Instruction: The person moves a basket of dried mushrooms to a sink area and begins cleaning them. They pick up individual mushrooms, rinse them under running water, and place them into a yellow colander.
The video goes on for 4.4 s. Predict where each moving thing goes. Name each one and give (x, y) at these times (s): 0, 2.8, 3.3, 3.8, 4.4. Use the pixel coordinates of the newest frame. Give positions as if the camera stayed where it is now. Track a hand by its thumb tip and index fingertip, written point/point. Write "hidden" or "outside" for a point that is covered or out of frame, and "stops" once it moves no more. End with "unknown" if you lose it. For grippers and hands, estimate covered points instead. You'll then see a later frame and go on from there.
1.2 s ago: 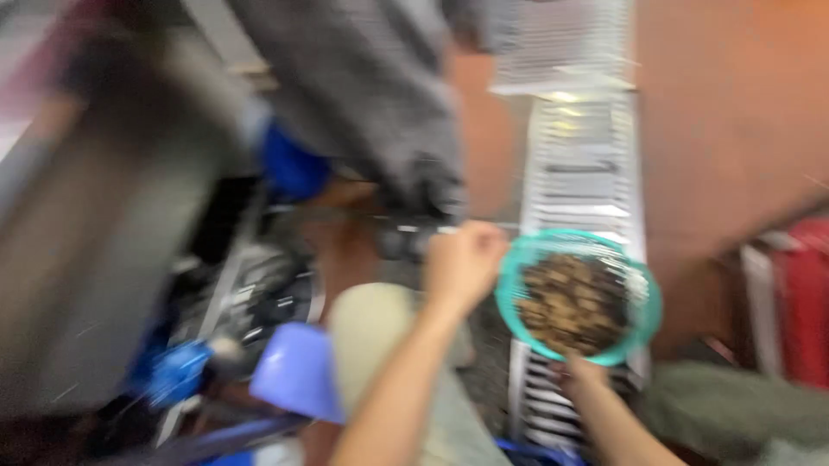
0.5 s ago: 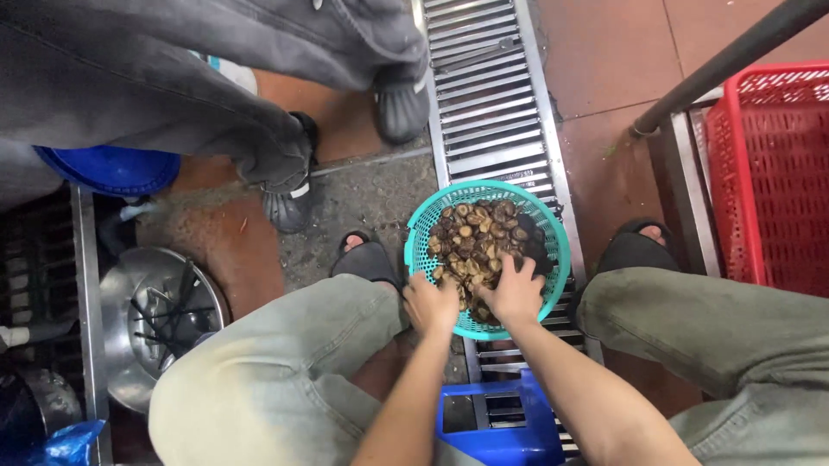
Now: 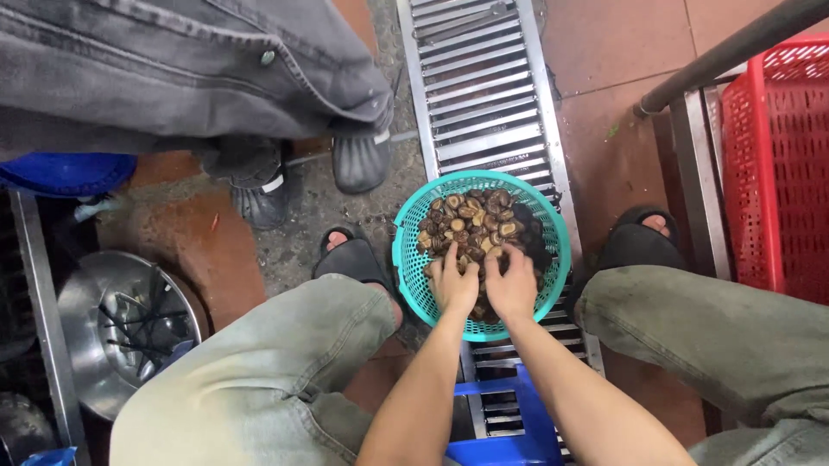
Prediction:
teal basket of mushrooms: (481, 254) hidden hidden outside hidden

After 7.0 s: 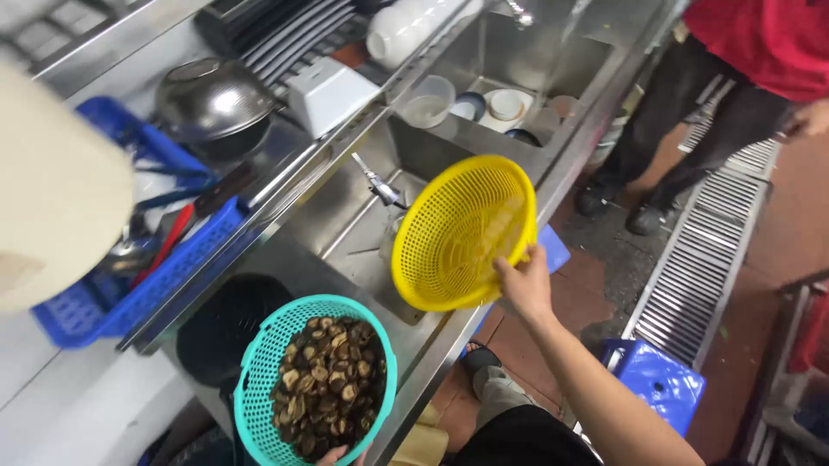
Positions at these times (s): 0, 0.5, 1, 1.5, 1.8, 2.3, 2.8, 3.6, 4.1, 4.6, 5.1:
yellow colander: (464, 233) (424, 296) (472, 263) (480, 252) (471, 259) (451, 268) (440, 277) (440, 279) (435, 283) (432, 287) (426, 284)
right hand: (496, 257)/(516, 248) (490, 304)/(504, 313) (520, 333)/(514, 313) (518, 321)/(511, 309) (513, 317)/(512, 313) (500, 315)/(502, 315) (493, 318)/(494, 320) (495, 317)/(494, 317) (490, 322)/(491, 321) (491, 324)/(490, 325) (480, 319)/(483, 321)

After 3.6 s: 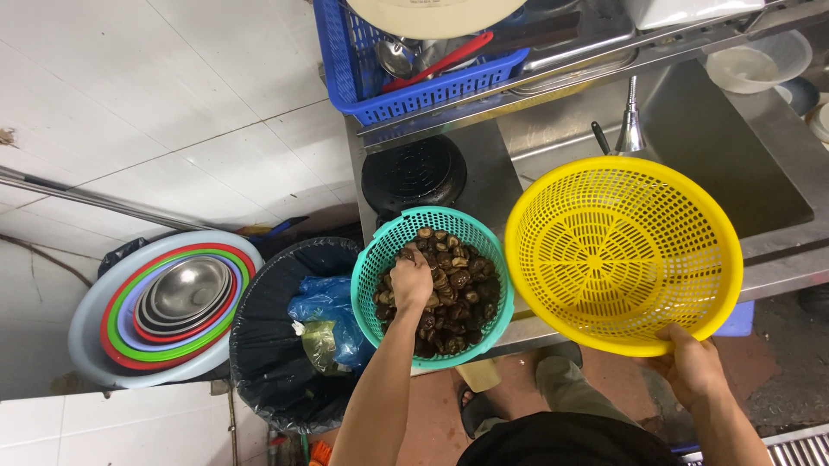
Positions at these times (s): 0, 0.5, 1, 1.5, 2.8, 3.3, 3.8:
teal basket of mushrooms: (431, 287) (431, 287) (431, 287) (431, 287) hidden hidden (496, 247)
yellow colander: (623, 255) (618, 256) (616, 257) (611, 250) outside outside outside
left hand: (413, 251)/(422, 263) (471, 290)/(457, 262) (475, 275)/(462, 277) (462, 268)/(453, 279) unknown
right hand: (661, 331)/(658, 330) (656, 332)/(652, 331) (660, 334)/(651, 334) (651, 321)/(646, 325) outside/(826, 306) outside outside

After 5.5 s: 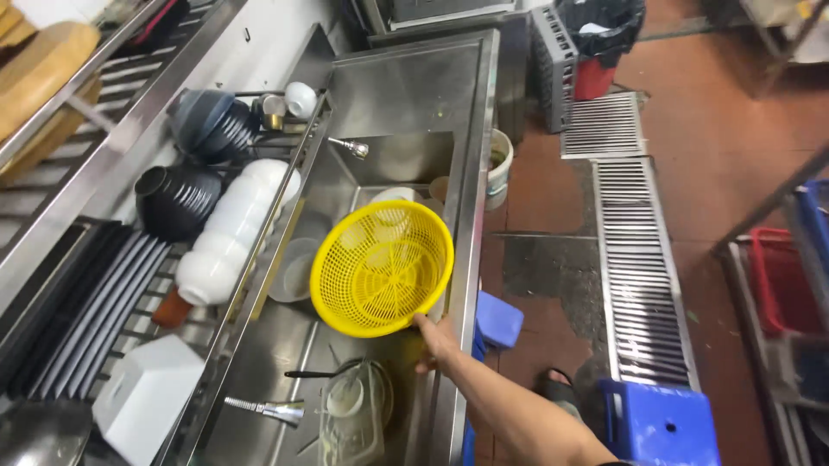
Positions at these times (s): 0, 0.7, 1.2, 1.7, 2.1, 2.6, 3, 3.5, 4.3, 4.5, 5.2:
teal basket of mushrooms: hidden hidden (459, 95) (443, 38) (427, 45) (429, 61) (451, 28) (427, 52) (406, 52) (377, 44) (376, 61)
yellow colander: (382, 268) (407, 189) (407, 189) (399, 185) (406, 166) (416, 169) (396, 66) (414, 15) (460, 1) (450, 21) (429, 142)
right hand: (408, 313)/(438, 316) (460, 224)/(460, 230) (506, 98)/(503, 97) (480, 51)/(481, 51) (461, 45)/(463, 50) (463, 60)/(467, 62) (478, 61)/(482, 65) (463, 12)/(458, 30) (502, 5)/(490, 7) (494, 6)/(478, 14) (404, 52)/(407, 59)

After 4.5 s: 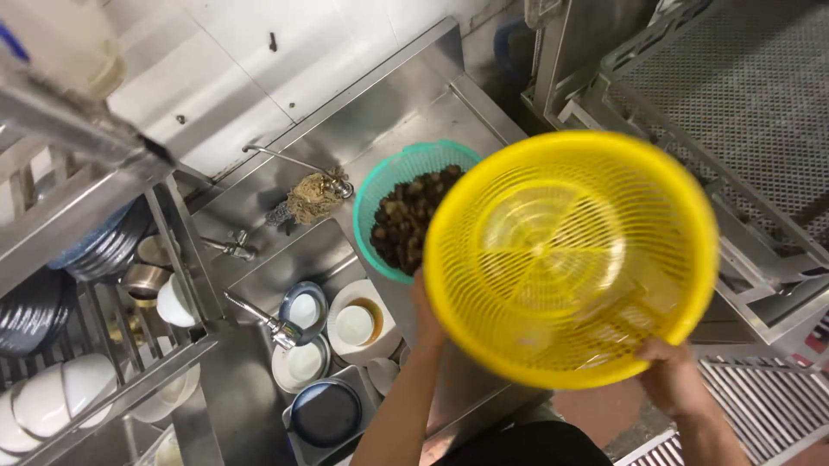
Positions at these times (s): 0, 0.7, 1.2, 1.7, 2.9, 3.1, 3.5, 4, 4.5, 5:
teal basket of mushrooms: (414, 211) (409, 215) (612, 260) (408, 436) stops
yellow colander: (570, 259) (387, 365) (420, 305) (425, 304) (415, 305) stops
handful of brown mushrooms: hidden hidden hidden hidden (645, 277) (601, 274) (455, 338) (294, 409) hidden hidden
left hand: (457, 281)/(455, 283) (382, 453)/(369, 434) (402, 387)/(391, 372) (404, 381)/(380, 383) (459, 333)/(454, 320) (491, 308)/(503, 301) (332, 353)/(354, 345) (263, 436)/(282, 453) (204, 432)/(244, 437) (202, 422)/(243, 410)
right hand: (634, 353)/(618, 303) (464, 230)/(469, 233) (670, 299)/(682, 310) (661, 299)/(693, 284) (671, 251)/(658, 263) (620, 242)/(608, 274) (293, 412)/(320, 407) (266, 389)/(278, 406) (224, 408)/(258, 417) (251, 383)/(259, 399)

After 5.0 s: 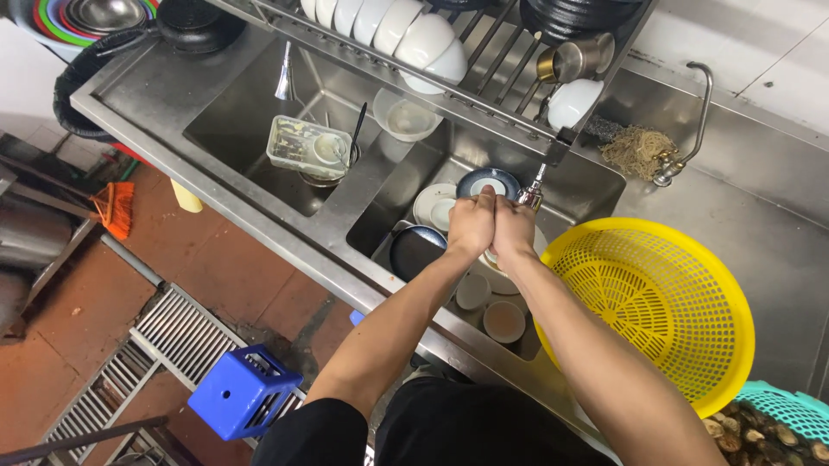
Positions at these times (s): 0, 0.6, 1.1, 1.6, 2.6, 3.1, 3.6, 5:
left hand: (494, 188)/(502, 214) (521, 198)/(514, 220) (454, 179)/(463, 187) (466, 173)/(482, 200) (492, 187)/(498, 217) (491, 185)/(499, 215) (487, 181)/(497, 211) (480, 167)/(485, 212)
right hand: (500, 202)/(487, 215) (496, 202)/(488, 218) (507, 194)/(507, 198) (532, 175)/(531, 220) (513, 182)/(496, 216) (517, 183)/(497, 214) (517, 177)/(498, 209) (542, 177)/(527, 218)

